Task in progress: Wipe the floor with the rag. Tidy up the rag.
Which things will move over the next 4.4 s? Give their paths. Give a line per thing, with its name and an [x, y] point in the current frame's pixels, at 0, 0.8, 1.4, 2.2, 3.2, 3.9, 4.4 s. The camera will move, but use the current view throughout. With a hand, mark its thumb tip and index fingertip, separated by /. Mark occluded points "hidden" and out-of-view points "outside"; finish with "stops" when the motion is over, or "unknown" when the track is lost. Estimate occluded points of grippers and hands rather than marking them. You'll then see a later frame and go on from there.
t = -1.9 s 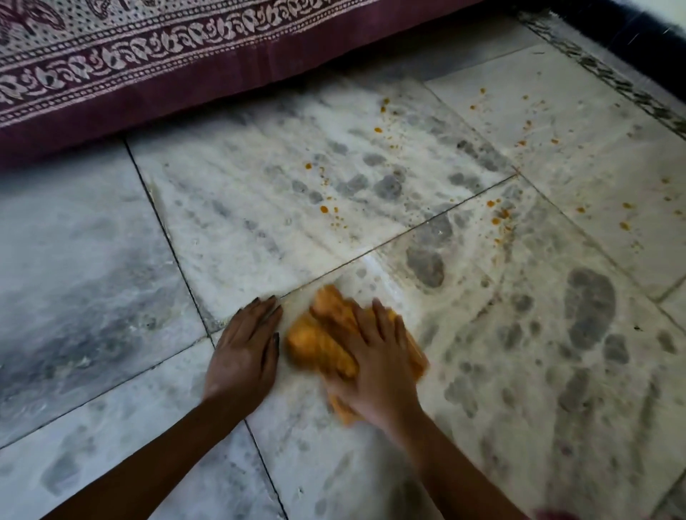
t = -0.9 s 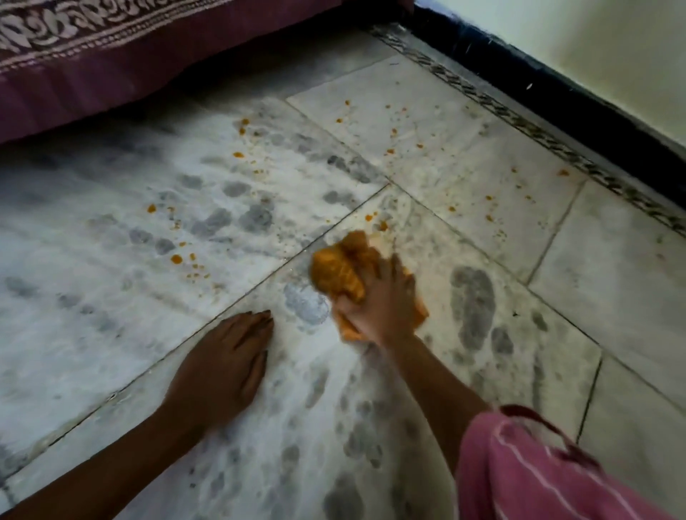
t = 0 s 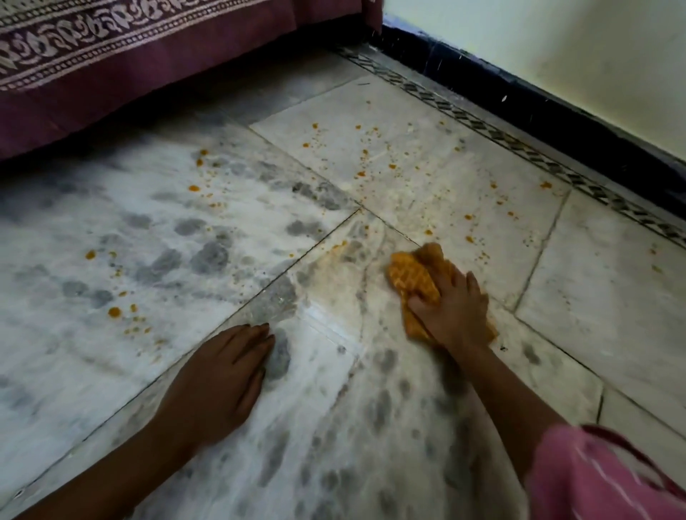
orange rag: [431, 289] [340, 244] [394, 258] [209, 336] [136, 507] outside hidden
left hand: [263, 360]/[266, 341] [243, 367]/[249, 348] [244, 388]/[249, 369] [70, 485]/[96, 447] [6, 503]/[36, 457] outside unknown
right hand: [404, 291]/[428, 260] [313, 252]/[331, 217] [364, 260]/[387, 229] [168, 364]/[196, 303] [130, 491]/[114, 439] unknown

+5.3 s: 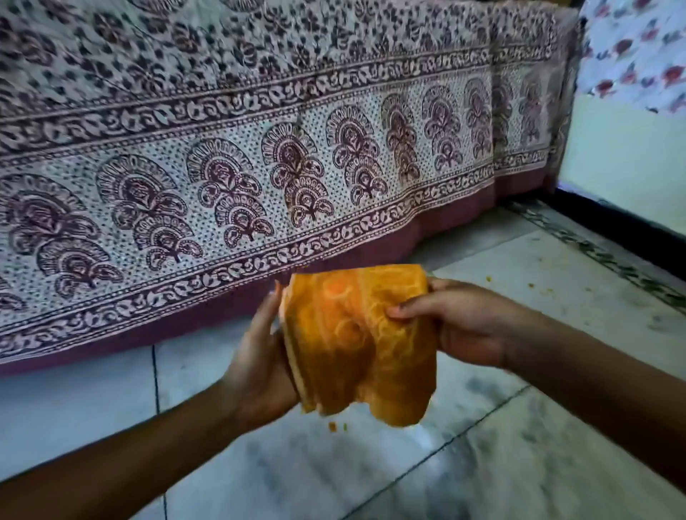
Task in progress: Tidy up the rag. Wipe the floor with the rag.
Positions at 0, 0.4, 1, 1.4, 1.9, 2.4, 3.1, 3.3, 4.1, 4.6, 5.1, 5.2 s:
orange rag: [361, 341] [344, 355] [315, 415] [413, 445] [380, 406] [385, 373] [353, 347] [355, 425] [514, 385] [525, 383] [496, 382] [477, 344]
left hand: [296, 289]/[348, 304] [313, 334]/[329, 288] [278, 420]/[289, 384] [287, 432]/[298, 409] [270, 395]/[278, 373] [254, 383]/[261, 365] [260, 389]/[272, 371] [282, 387]/[293, 374] [350, 393]/[359, 377] [360, 374]/[359, 364] [333, 355]/[326, 344] [328, 353]/[322, 343]
right hand: [379, 316]/[363, 294] [373, 359]/[366, 314] [314, 405]/[347, 369] [412, 439]/[442, 423] [363, 407]/[383, 383] [362, 376]/[387, 351] [333, 351]/[359, 331] [339, 458]/[351, 412] [487, 371]/[518, 358] [506, 375]/[526, 357] [483, 378]/[505, 364] [460, 338]/[478, 328]

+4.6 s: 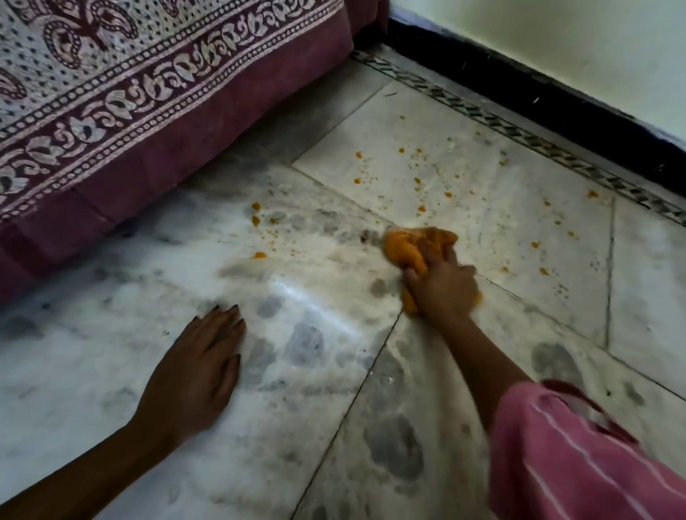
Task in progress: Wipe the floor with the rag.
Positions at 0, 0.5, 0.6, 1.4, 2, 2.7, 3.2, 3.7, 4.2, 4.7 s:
orange rag: [426, 265] [400, 277] [370, 241] [220, 326] [222, 278] [216, 298] [283, 203] [394, 259] [334, 347] [265, 254]
left hand: [242, 348]/[239, 328] [191, 340]/[178, 321] [182, 342]/[171, 323] [147, 331]/[145, 310] [141, 328]/[142, 306] [129, 327]/[135, 301] [143, 327]/[145, 308] [144, 329]/[144, 306] [150, 348]/[152, 326] [148, 355]/[155, 330]
right hand: [406, 264]/[421, 237] [388, 279]/[403, 253] [351, 241]/[366, 222] [213, 347]/[214, 309] [209, 299]/[218, 256] [211, 327]/[206, 282] [261, 215]/[282, 184] [373, 265]/[398, 235] [330, 391]/[324, 338] [247, 275]/[263, 235]

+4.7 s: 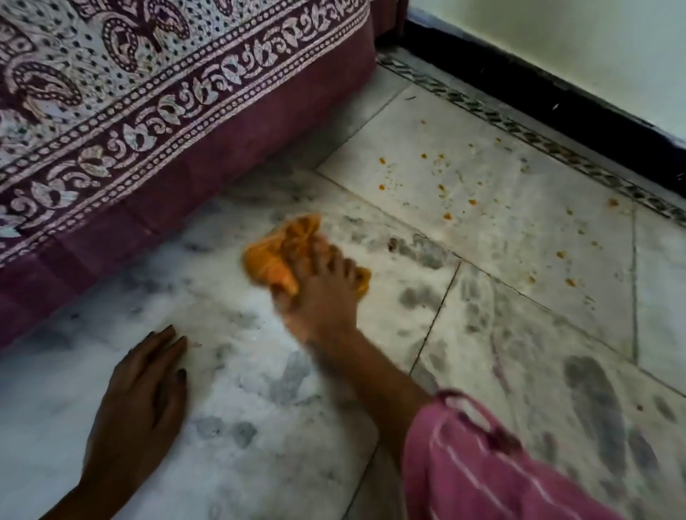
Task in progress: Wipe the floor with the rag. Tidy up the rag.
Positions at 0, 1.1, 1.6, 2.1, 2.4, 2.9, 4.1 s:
orange rag: [295, 263] [368, 258] [279, 354] [262, 245] [373, 310] [299, 244] outside
left hand: [182, 369]/[184, 341] [152, 354]/[146, 321] [135, 362]/[137, 323] [172, 366]/[183, 340] [170, 370]/[180, 347] [175, 370]/[186, 343] outside
right hand: [277, 284]/[292, 243] [349, 265]/[363, 228] [282, 403]/[261, 344] [225, 251]/[238, 218] [367, 341]/[371, 298] [279, 256]/[296, 217] outside

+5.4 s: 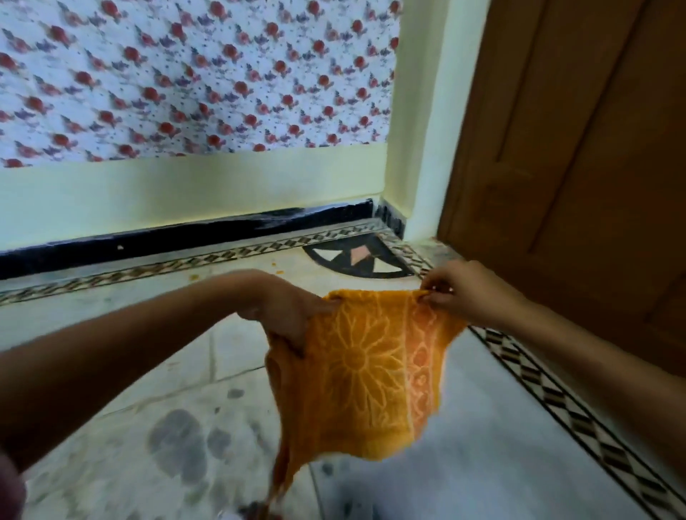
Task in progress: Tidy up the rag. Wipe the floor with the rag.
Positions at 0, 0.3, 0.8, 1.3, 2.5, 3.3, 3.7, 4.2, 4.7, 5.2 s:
orange rag: [359, 373] [383, 290] [348, 325] [344, 279] [380, 329] [382, 312] [374, 290] [355, 287] [335, 293] [336, 300]
left hand: [304, 357]/[336, 327] [387, 292]/[386, 264] [340, 280]/[346, 292] [322, 279]/[338, 248] [341, 332]/[336, 320] [350, 325]/[343, 314] [344, 321]/[338, 317] [315, 336]/[306, 330] [303, 340]/[295, 333] [289, 344]/[279, 338]
right hand: [415, 295]/[414, 290] [360, 323]/[375, 282] [381, 274]/[370, 303] [349, 276]/[359, 259] [371, 341]/[366, 325] [372, 317]/[368, 305] [362, 288]/[365, 279] [336, 285]/[344, 276] [316, 289]/[320, 280] [319, 298]/[322, 293]

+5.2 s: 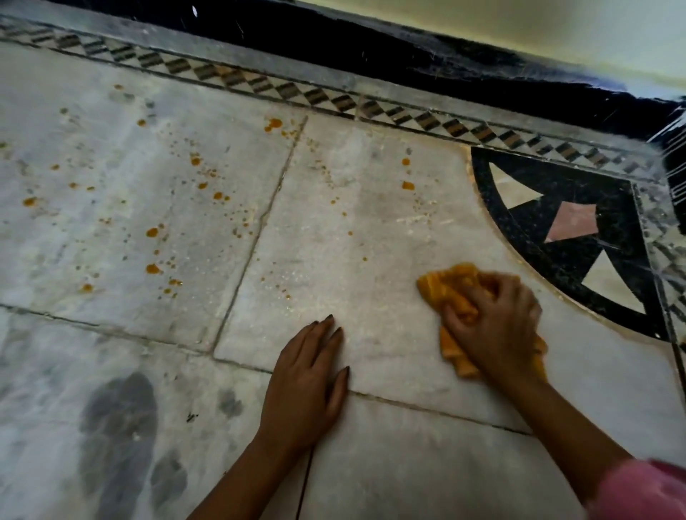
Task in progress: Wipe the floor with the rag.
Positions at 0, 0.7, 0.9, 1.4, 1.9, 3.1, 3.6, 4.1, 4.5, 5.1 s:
orange rag: [475, 317] [373, 317] [448, 329] [418, 310] [389, 324] [352, 252] [382, 250] [427, 299] [372, 304] [457, 276]
left hand: [345, 366]/[338, 331] [327, 356]/[324, 328] [323, 356]/[324, 329] [262, 348]/[263, 322] [250, 337]/[243, 311] [240, 340]/[238, 313] [241, 339]/[238, 313] [277, 334]/[272, 307] [308, 308]/[293, 284] [356, 236]/[352, 202]
right hand: [444, 297]/[455, 279] [347, 311]/[346, 275] [421, 325]/[426, 289] [391, 308]/[398, 273] [362, 330]/[355, 301] [327, 244]/[329, 212] [357, 243]/[366, 214] [402, 292]/[412, 253] [342, 312]/[341, 283] [456, 232]/[454, 177]

